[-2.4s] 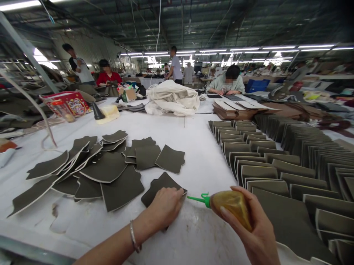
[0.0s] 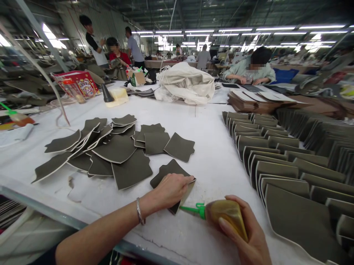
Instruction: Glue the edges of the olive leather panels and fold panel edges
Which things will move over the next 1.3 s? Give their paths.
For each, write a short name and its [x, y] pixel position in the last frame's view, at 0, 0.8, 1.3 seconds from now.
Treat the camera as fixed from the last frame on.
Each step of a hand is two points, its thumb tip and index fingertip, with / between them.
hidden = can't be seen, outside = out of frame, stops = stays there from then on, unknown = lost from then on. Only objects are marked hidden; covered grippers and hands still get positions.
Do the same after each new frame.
glue squeeze bottle with green nozzle: [225, 216] [231, 202] [230, 206]
right hand: [222, 215]/[227, 200] [228, 201]/[237, 188] [227, 201]/[234, 190]

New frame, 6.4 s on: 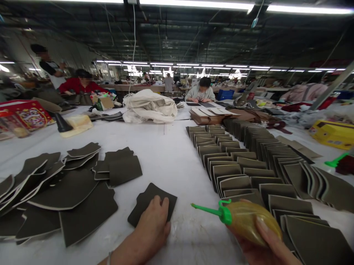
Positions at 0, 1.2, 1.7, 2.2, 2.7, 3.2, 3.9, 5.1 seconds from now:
glue squeeze bottle with green nozzle: hidden [202, 207] [204, 208] [203, 212] [205, 213] [201, 222] [203, 219] [207, 221]
left hand: [165, 226]/[169, 203] [162, 208]/[171, 203] stops

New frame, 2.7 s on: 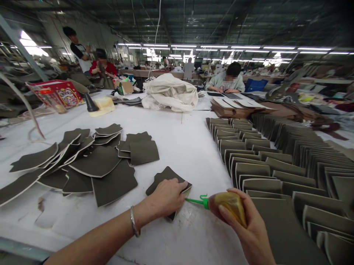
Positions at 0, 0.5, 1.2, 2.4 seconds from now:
glue squeeze bottle with green nozzle: [226, 207] [222, 214] [224, 211] [228, 215]
right hand: [222, 209]/[228, 194] [218, 218]/[222, 201] [221, 212]/[226, 197] [227, 214]/[232, 201]

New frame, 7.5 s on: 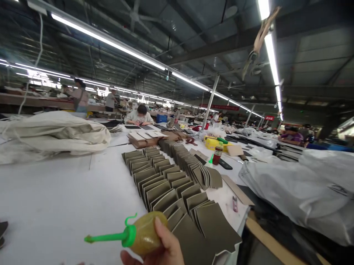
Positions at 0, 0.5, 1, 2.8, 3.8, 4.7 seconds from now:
glue squeeze bottle with green nozzle: [145, 233] [147, 239] [148, 245] outside outside outside

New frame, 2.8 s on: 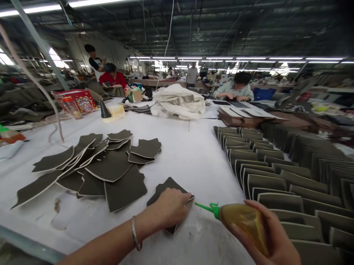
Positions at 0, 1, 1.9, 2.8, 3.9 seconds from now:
glue squeeze bottle with green nozzle: [242, 224] [233, 220] [230, 230] [227, 247] [233, 220]
right hand: [234, 222]/[243, 202] [224, 220]/[232, 203] [225, 226]/[230, 209] [224, 245]/[227, 221] [228, 221]/[237, 205]

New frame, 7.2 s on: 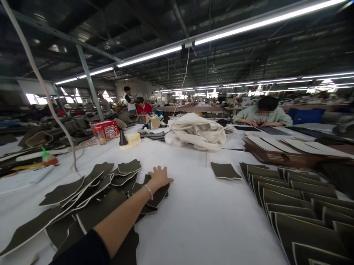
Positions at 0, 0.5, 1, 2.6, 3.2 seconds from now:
olive leather panel: [157, 191] [159, 250] outside outside outside
olive leather panel: [147, 206] [183, 225] [187, 239] [180, 239] [180, 239]
olive leather panel: hidden [140, 216] [147, 226] stops
left hand: [175, 180]/[168, 171] [182, 230]/[177, 209] outside/[194, 262] outside outside

